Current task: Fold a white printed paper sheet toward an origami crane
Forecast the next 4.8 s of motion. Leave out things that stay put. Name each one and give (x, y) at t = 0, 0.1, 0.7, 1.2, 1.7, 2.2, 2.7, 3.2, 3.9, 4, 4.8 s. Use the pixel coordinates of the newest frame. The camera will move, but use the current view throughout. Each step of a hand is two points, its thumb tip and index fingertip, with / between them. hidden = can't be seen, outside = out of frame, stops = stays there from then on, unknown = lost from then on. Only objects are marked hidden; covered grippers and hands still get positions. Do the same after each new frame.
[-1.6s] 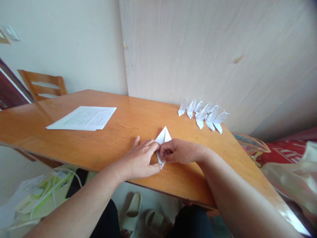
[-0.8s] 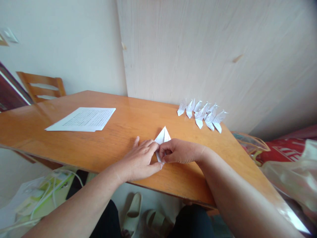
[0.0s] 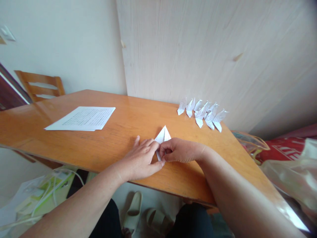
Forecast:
left hand: (162, 162)/(159, 156) (162, 162)/(159, 156) (162, 164)/(163, 152) (162, 164)/(170, 153) (162, 164)/(169, 154) (162, 164)/(167, 153) (161, 164)/(164, 153) (162, 165)/(163, 146) (161, 164)/(160, 155) (161, 164)/(160, 157) (162, 165)/(167, 160)
right hand: (166, 161)/(165, 162) (166, 161)/(165, 162) (169, 154)/(165, 152) (168, 147)/(166, 145) (173, 145)/(171, 142) (170, 157)/(171, 155) (170, 154)/(166, 153) (168, 155)/(166, 157) (167, 155)/(163, 156) (166, 155)/(163, 155) (166, 153)/(163, 149)

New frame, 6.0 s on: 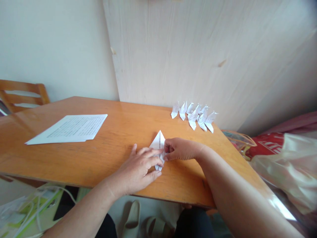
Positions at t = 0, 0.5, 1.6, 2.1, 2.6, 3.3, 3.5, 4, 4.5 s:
left hand: (158, 172)/(162, 170) (159, 173)/(162, 170) (155, 168)/(161, 166) (156, 170)/(160, 168) (158, 170)/(161, 168) (157, 172)/(162, 164) (157, 172)/(162, 165) (157, 172)/(161, 165) (151, 168)/(164, 155)
right hand: (167, 160)/(167, 155) (170, 155)/(167, 154) (166, 161)/(170, 160) (165, 162)/(169, 161) (164, 166)/(169, 163) (164, 168)/(168, 164) (163, 168)/(168, 164) (161, 172)/(165, 163) (162, 156)/(167, 156)

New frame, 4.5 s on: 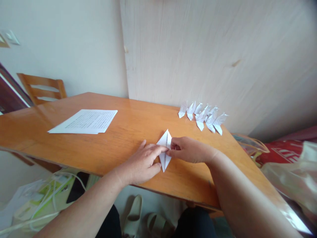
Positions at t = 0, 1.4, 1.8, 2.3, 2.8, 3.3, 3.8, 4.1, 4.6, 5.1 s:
left hand: (158, 163)/(171, 152) (156, 157)/(165, 152) (161, 163)/(169, 162) (163, 163)/(172, 162) (163, 163)/(173, 163) (160, 164)/(168, 148) (158, 159)/(164, 143) (159, 159)/(167, 154) (164, 164)/(166, 161) (164, 164)/(166, 160)
right hand: (168, 152)/(173, 154) (172, 144)/(170, 144) (174, 143)/(168, 141) (172, 144)/(168, 143) (172, 145)/(168, 143) (171, 145)/(168, 143) (173, 144)/(168, 144) (172, 144)/(168, 143) (172, 144)/(168, 143) (175, 142)/(169, 140)

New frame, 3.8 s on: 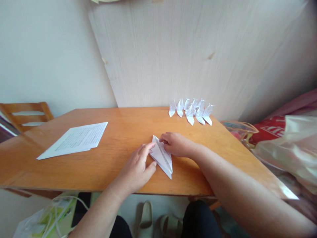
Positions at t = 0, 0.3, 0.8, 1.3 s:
left hand: (153, 162)/(156, 145) (154, 163)/(161, 156) (160, 165)/(161, 162) (160, 166)/(161, 162)

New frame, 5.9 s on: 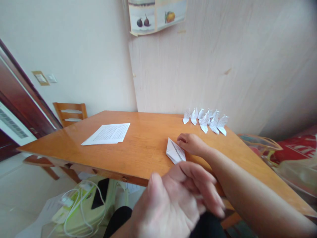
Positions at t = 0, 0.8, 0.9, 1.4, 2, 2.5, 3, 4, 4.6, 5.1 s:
partly folded white origami paper: (176, 153) (176, 153) (176, 153) (176, 153) (176, 153) (177, 157) (177, 157) (173, 189) outside hidden
left hand: (155, 161)/(174, 160) (142, 148)/(146, 153) (145, 148)/(146, 153) (162, 155)/(159, 154) (166, 150)/(166, 151) (170, 157)/(167, 153) (171, 158)/(169, 153) (175, 205)/(175, 184) unknown
right hand: (180, 142)/(179, 143) (180, 142)/(179, 145) (180, 142)/(180, 144) (182, 140)/(180, 142) (181, 141)/(180, 142) (177, 146)/(176, 145) (177, 147)/(177, 146) (177, 183)/(176, 182) outside/(135, 236) outside

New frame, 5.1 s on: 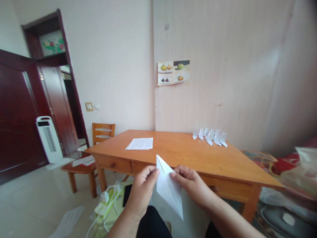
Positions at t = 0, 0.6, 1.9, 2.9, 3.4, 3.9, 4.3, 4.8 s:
partly folded white origami paper: (168, 185) (158, 191) (148, 180) (155, 175) (157, 171) (151, 169) (147, 167) (147, 176)
left hand: (159, 170)/(162, 170) (149, 169)/(149, 172) (141, 162)/(140, 165) (145, 166)/(150, 165) (155, 174)/(158, 178) (148, 169)/(150, 171) (145, 168)/(147, 168) (142, 166)/(143, 165)
right hand: (173, 173)/(175, 181) (161, 182)/(163, 186) (153, 199)/(156, 205) (155, 189)/(155, 187) (156, 186)/(157, 187) (156, 191)/(157, 195) (158, 191)/(156, 199) (157, 194)/(156, 202)

